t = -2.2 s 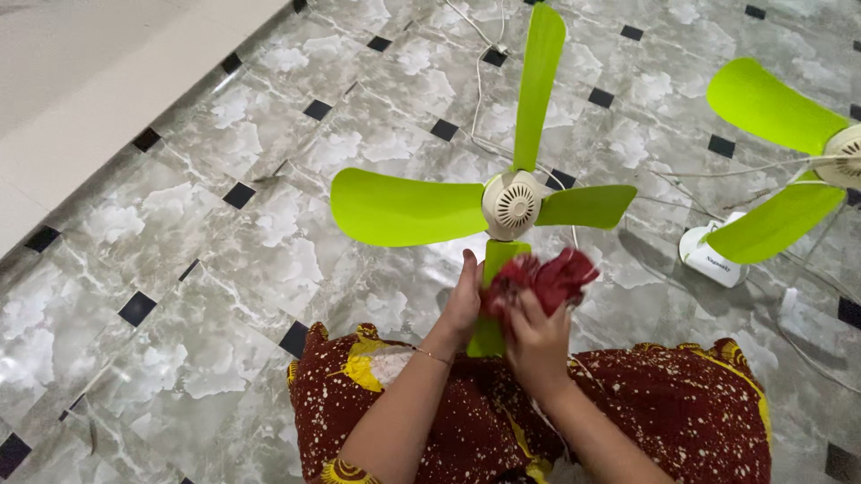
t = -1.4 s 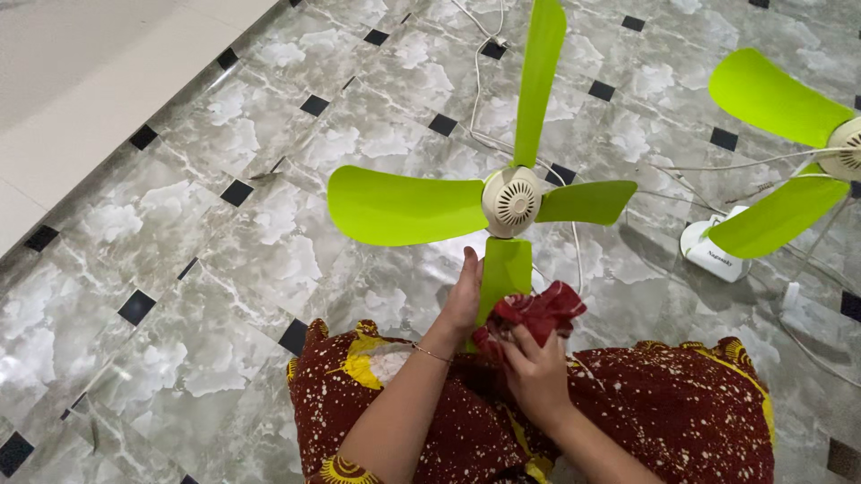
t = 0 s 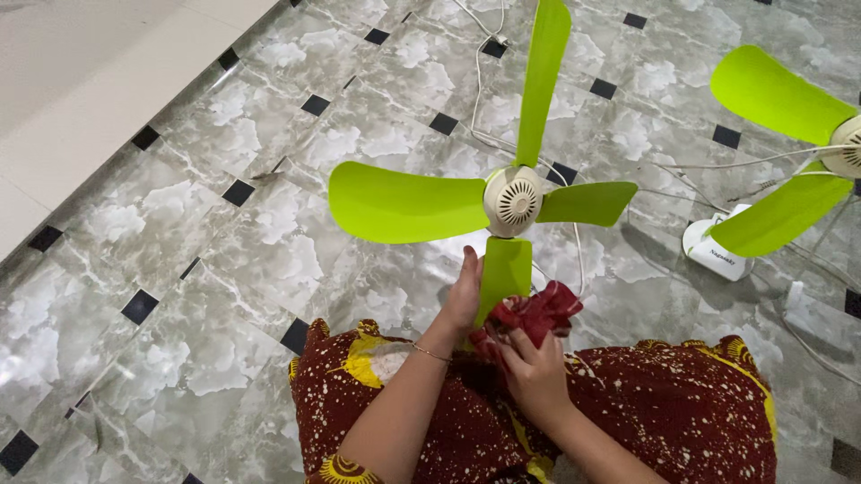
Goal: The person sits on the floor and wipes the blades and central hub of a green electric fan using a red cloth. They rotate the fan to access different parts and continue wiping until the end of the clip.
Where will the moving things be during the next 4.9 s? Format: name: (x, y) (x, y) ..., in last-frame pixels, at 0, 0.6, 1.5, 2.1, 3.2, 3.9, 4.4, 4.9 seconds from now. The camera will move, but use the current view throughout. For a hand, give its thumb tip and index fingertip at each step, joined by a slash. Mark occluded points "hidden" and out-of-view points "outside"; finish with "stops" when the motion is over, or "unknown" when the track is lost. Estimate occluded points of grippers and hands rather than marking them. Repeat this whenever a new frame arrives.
red cloth: (533, 317) (543, 292) (624, 301) stops
small white spray bottle: hidden hidden hidden (597, 325) (588, 322) (579, 312) (569, 300) (565, 329)
left hand: (465, 245)/(513, 244) (467, 247)/(516, 253) (506, 282)/(510, 255) (480, 256)/(516, 255) stops
right hand: (499, 350)/(497, 334) (507, 331)/(504, 316) (490, 336)/(487, 318) (581, 310)/(585, 297) (561, 307)/(563, 282) (554, 264)/(556, 290) (541, 263)/(545, 277) (536, 297)/(536, 311)

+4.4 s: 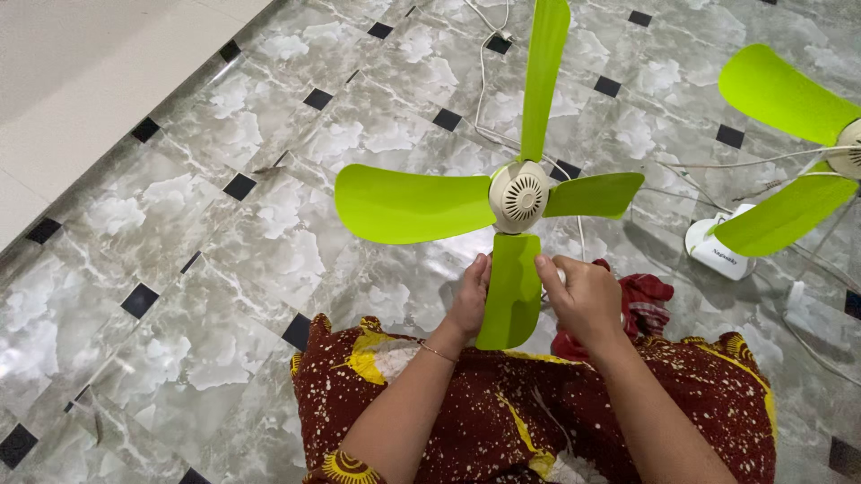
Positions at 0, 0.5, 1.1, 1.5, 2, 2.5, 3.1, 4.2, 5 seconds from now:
red cloth: (632, 302) (632, 302) (632, 302) (632, 302) (622, 302) (672, 295) (520, 314) (528, 236) (528, 244)
small white spray bottle: (570, 298) (566, 327) (559, 341) (562, 359) (476, 351) hidden hidden hidden hidden
right hand: (542, 261)/(546, 275) (538, 295)/(537, 309) (535, 315)/(533, 327) (516, 366)/(533, 363) (568, 318)/(562, 290) (695, 288)/(698, 264) (509, 334)/(504, 305) (523, 261)/(514, 232) (519, 269)/(513, 244)

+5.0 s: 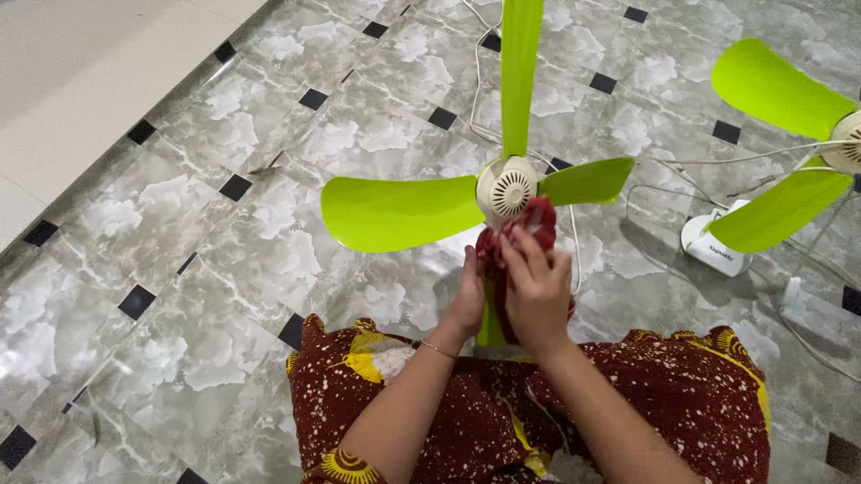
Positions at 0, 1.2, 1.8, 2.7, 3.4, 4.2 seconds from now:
red cloth: (515, 242) (510, 317) (508, 315) (511, 333) (513, 320) (522, 291)
left hand: (470, 245)/(518, 240) (463, 250)/(511, 249) (464, 248)/(513, 248) (497, 257)/(511, 251) (499, 259)/(498, 247) (503, 257)/(507, 242)
right hand: (512, 268)/(506, 242) (510, 338)/(497, 308) (506, 336)/(498, 305) (524, 344)/(517, 313) (514, 311)/(515, 298) (520, 269)/(525, 253)

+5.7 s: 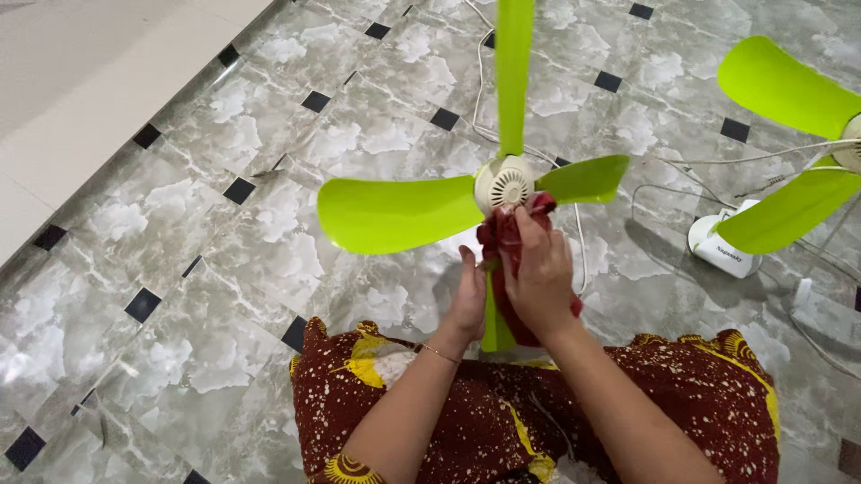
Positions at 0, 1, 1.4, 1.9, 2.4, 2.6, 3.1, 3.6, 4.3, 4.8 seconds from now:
green four-blade electric fan: (506, 190) (508, 195) (512, 194) (514, 196) (509, 197) (514, 199) (517, 199) (494, 214) (527, 197) (517, 193)
red cloth: (515, 242) (515, 312) (520, 258) (515, 337) (518, 283) (517, 336) (570, 278) (525, 315) (506, 340) (506, 297)
left hand: (465, 250)/(520, 242) (461, 248)/(520, 249) (472, 251)/(526, 251) (463, 244)/(523, 250) (465, 249)/(525, 249) (482, 247)/(527, 255) (400, 223)/(450, 229) (461, 245)/(517, 247) (490, 229)/(542, 244) (480, 230)/(530, 238)
right hand: (506, 252)/(520, 214) (512, 333)/(503, 300) (524, 269)/(519, 242) (511, 355)/(502, 326) (517, 295)/(511, 266) (517, 352)/(505, 323) (564, 240)/(577, 205) (529, 328)/(533, 295) (504, 339)/(503, 316) (508, 306)/(507, 282)

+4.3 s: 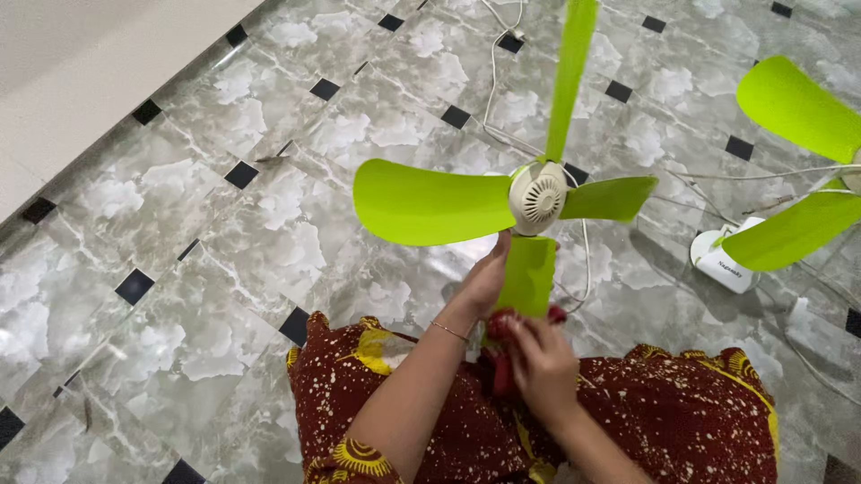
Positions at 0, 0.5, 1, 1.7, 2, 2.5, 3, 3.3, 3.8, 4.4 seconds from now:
green four-blade electric fan: (538, 198) (528, 193) (521, 189) (512, 186) (517, 186) (519, 194) stops
red cloth: (511, 339) (515, 296) (520, 262) (520, 257) (512, 327) (518, 264) (529, 284) (522, 295) (528, 267) (527, 292)
left hand: (500, 228)/(549, 246) (490, 228)/(537, 239) (487, 232)/(526, 238) (480, 228)/(523, 231) (484, 223)/(519, 234) (485, 229)/(523, 241) (494, 231)/(506, 240) (484, 230)/(511, 246) (488, 234)/(515, 242) (501, 236)/(528, 247)
right hand: (509, 337)/(510, 314) (515, 305)/(517, 281) (524, 265)/(526, 240) (527, 261)/(529, 235) (510, 328)/(511, 304) (523, 275)/(523, 247) (539, 277)/(541, 253) (521, 301)/(522, 276) (532, 264)/(536, 237) (535, 289)/(545, 260)

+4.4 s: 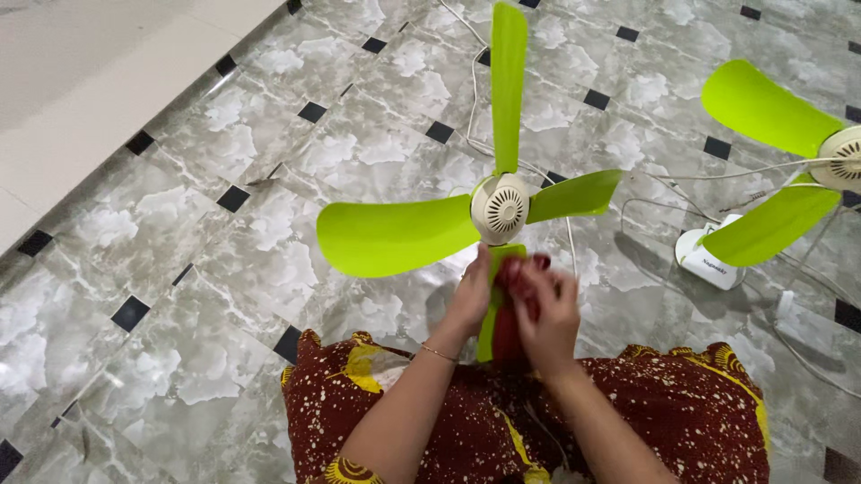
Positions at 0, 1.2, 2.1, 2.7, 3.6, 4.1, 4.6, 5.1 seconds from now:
red cloth: (511, 298) (509, 351) (537, 316) (541, 294) (511, 260) (648, 319) (482, 330) (489, 298)
left hand: (483, 245)/(512, 254) (507, 257)/(505, 256) (468, 260)/(499, 262) (475, 254)/(519, 260) (474, 260)/(513, 262) (476, 258)/(515, 262) (462, 255)/(503, 271) (470, 260)/(507, 260)
right hand: (519, 295)/(527, 266) (504, 331)/(503, 329) (522, 303)/(550, 274) (547, 279)/(570, 248) (517, 253)/(521, 231) (668, 311)/(682, 276) (491, 326)/(489, 294) (500, 293)/(497, 262)

